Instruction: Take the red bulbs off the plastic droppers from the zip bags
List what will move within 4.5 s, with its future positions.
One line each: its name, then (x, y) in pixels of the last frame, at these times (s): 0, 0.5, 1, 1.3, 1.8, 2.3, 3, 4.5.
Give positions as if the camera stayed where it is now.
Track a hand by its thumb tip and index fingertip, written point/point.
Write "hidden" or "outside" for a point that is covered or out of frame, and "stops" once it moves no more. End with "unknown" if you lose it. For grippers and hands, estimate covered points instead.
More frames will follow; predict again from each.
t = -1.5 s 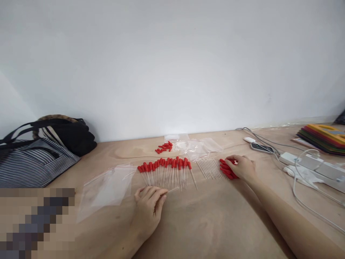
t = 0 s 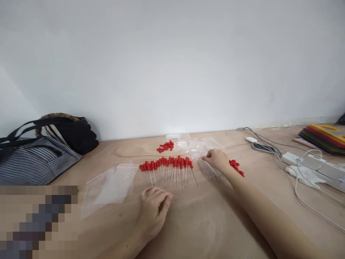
red rubber bulb: (191, 165) (194, 168) (172, 200) (172, 202) (155, 188) (138, 179) stops
clear dropper tube: (195, 178) (199, 185) (178, 201) (179, 203) (187, 179) (195, 162) hidden hidden
red rubber bulb: (188, 161) (188, 161) (188, 161) (188, 161) (188, 161) (188, 161) (188, 161) (174, 200)
clear dropper tube: hidden hidden hidden hidden hidden (187, 176) hidden (179, 200)
left hand: (170, 197)/(173, 202) (170, 198)/(173, 202) (173, 198)/(176, 196) (172, 201)/(175, 203) (156, 184)/(158, 188) (141, 176)/(142, 172) (166, 195)/(168, 199) (171, 198)/(174, 203)
right hand: (203, 159)/(207, 162) (197, 176)/(202, 179) (180, 202)/(180, 207) (183, 202)/(188, 206) (190, 180)/(190, 182) (197, 164)/(199, 165) (185, 168)/(188, 172) (182, 198)/(187, 202)

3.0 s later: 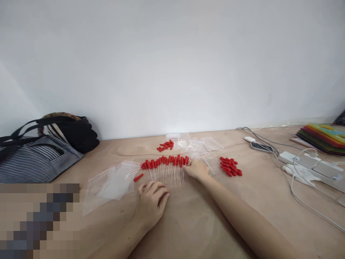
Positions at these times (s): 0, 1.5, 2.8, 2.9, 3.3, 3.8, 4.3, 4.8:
red rubber bulb: (187, 160) (174, 197) (138, 177) stops
clear dropper tube: hidden (179, 197) (193, 160) (193, 160) (192, 161) hidden hidden hidden
red rubber bulb: hidden (188, 161) (188, 161) (188, 161) (188, 161) (188, 161) (176, 185) (174, 200)
clear dropper tube: hidden hidden hidden hidden hidden hidden (186, 185) (179, 199)
left hand: (166, 192)/(169, 195) (171, 194)/(174, 199) (152, 181)/(153, 177) (157, 186)/(159, 182) (169, 199)/(173, 188) (168, 199)/(172, 191) (167, 195)/(172, 179) (174, 199)/(177, 199)
right hand: (184, 166)/(188, 170) (182, 195)/(187, 199) (195, 161)/(196, 165) (194, 161)/(196, 165) (193, 162)/(194, 166) (190, 166)/(193, 168) (193, 185)/(191, 187) (181, 199)/(183, 199)

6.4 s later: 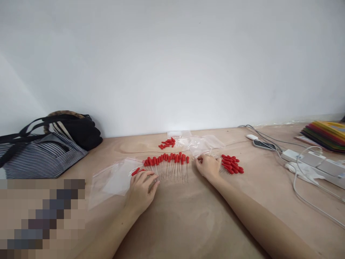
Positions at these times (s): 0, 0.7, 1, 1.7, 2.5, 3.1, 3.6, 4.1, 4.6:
red rubber bulb: (188, 160) (188, 159) (183, 166) (179, 190) (139, 170) (130, 170) (131, 174) stops
clear dropper tube: (188, 173) (195, 175) (190, 169) (185, 190) (196, 165) (197, 160) hidden hidden hidden
red rubber bulb: hidden hidden hidden hidden hidden hidden hidden (178, 157) (175, 167)
left hand: (157, 181)/(159, 177) (161, 185)/(164, 183) (165, 186)/(168, 175) (178, 190)/(180, 190) (142, 168)/(144, 166) (134, 170)/(133, 168) (175, 169)/(173, 169) (178, 162)/(176, 166) (181, 177)/(182, 185)
right hand: (196, 159)/(197, 162) (191, 164)/(194, 167) (194, 170)/(195, 172) (186, 189)/(187, 190) (196, 164)/(197, 169) (199, 158)/(200, 163) (196, 179)/(200, 186) (196, 179)/(199, 185) (179, 186)/(180, 197)

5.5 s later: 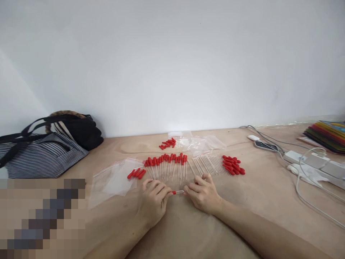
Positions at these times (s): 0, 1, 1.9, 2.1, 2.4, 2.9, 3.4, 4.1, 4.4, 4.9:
red rubber bulb: (173, 193) (129, 171) (131, 173) (131, 173) (131, 173) (131, 173) (131, 173) (131, 173) (131, 173) hidden
clear dropper tube: (181, 192) (192, 161) hidden hidden hidden hidden hidden hidden hidden hidden
red rubber bulb: hidden hidden hidden hidden (182, 157) (177, 167) (172, 189) (173, 191) (172, 190) (130, 168)
clear dropper tube: hidden hidden hidden hidden hidden (180, 180) (182, 188) (181, 191) (181, 190) (200, 163)
left hand: (171, 190)/(172, 195) (131, 173)/(130, 171) (181, 174)/(177, 175) (186, 169)/(181, 170) (185, 166)/(184, 169) (184, 183)/(185, 189) (169, 190)/(173, 186) (167, 188)/(173, 191) (162, 185)/(169, 188) (129, 170)/(131, 166)
right hand: (185, 190)/(187, 191) (193, 160)/(194, 165) (201, 177)/(202, 181) (201, 176)/(202, 181) (200, 176)/(200, 181) (182, 191)/(178, 197) (189, 187)/(188, 187) (185, 190)/(188, 192) (188, 190)/(190, 193) (202, 161)/(202, 164)

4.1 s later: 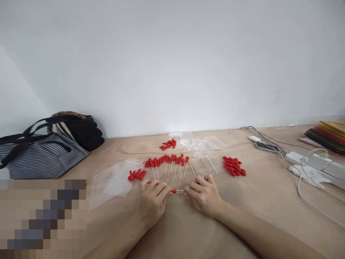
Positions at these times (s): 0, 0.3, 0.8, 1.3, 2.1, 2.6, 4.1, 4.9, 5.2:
red rubber bulb: (174, 191) (172, 190) (131, 167) (124, 171) (126, 176) (126, 176) hidden hidden hidden
clear dropper tube: (181, 191) (181, 190) (200, 163) (200, 163) hidden hidden hidden hidden hidden
red rubber bulb: (187, 160) (187, 160) (187, 160) (187, 160) (187, 160) (191, 155) (131, 165) (121, 173) (124, 175)
clear dropper tube: (183, 173) (183, 173) (183, 173) (183, 173) (186, 168) (188, 165) (206, 161) (204, 165) hidden
left hand: (168, 188)/(173, 191) (163, 186)/(169, 188) (130, 170)/(132, 166) (126, 173)/(125, 172) (187, 171)/(185, 171) (186, 165)/(184, 170) (131, 166)/(131, 163) (124, 170)/(122, 176) (155, 173)/(156, 174)
right hand: (186, 190)/(188, 192) (188, 190)/(190, 193) (202, 161)/(203, 165) (201, 162)/(202, 166) (203, 173)/(204, 177) (199, 172)/(199, 177) (207, 162)/(208, 166) (205, 163)/(206, 167) (206, 174)/(207, 179)

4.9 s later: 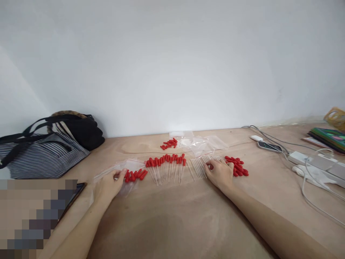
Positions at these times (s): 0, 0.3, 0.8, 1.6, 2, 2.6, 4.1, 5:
red rubber bulb: (184, 162) (184, 162) (184, 161) (194, 165) (175, 189) (156, 179) hidden hidden
clear dropper tube: (182, 174) (182, 174) (186, 175) (195, 175) (184, 188) (193, 177) hidden hidden
red rubber bulb: hidden hidden hidden (183, 158) (183, 158) (183, 158) (183, 158) (178, 179)
left hand: (125, 170)/(123, 176) (156, 173)/(156, 174) (185, 170)/(183, 171) (178, 189)/(179, 187) (174, 193)/(177, 186) (157, 179)/(158, 180) (184, 169)/(181, 168) (174, 192)/(172, 179)
right hand: (207, 164)/(207, 168) (208, 175)/(209, 179) (205, 174)/(206, 180) (193, 179)/(188, 185) (189, 187)/(186, 187) (197, 181)/(193, 182) (195, 175)/(195, 177) (190, 183)/(185, 180)

